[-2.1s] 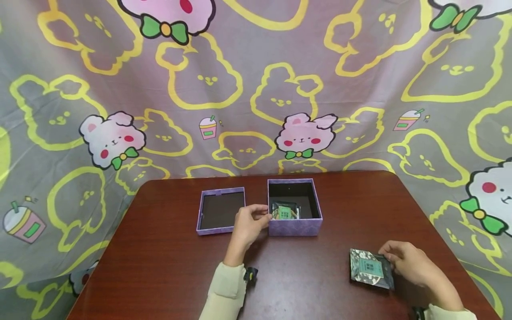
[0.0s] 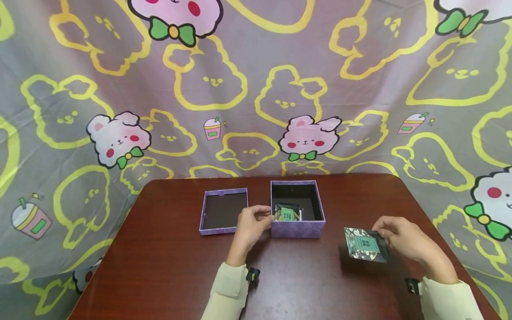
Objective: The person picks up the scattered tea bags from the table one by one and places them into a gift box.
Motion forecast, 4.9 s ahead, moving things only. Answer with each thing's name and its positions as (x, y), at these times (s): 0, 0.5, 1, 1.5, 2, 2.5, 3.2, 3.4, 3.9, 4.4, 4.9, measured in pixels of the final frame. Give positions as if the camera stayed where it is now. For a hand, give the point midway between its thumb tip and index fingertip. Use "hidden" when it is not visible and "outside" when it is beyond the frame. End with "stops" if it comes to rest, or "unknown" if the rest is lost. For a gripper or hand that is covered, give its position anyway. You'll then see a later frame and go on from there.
silver foil tea bag with teal label: (366, 245) (363, 237) (359, 231) (355, 224) (352, 217) (349, 210) (335, 204) (332, 202) (319, 198) (306, 196) (299, 196)
right hand: (377, 232) (374, 224) (369, 218) (365, 212) (362, 206) (360, 199) (345, 192) (342, 190) (327, 187) (314, 184) (308, 183)

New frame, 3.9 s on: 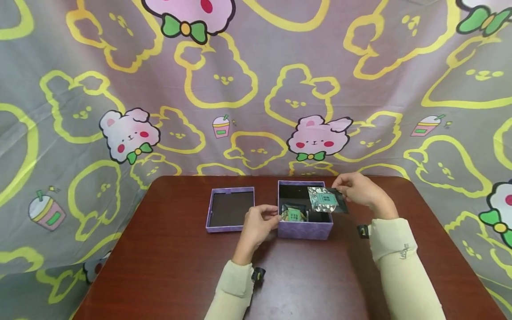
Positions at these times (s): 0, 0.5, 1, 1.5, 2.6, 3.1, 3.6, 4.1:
silver foil tea bag with teal label: (327, 200) (314, 198) (307, 197) (304, 198) (296, 210) (294, 211) stops
right hand: (336, 188) (323, 186) (316, 184) (314, 186) (309, 195) (307, 199) (305, 201) (305, 203)

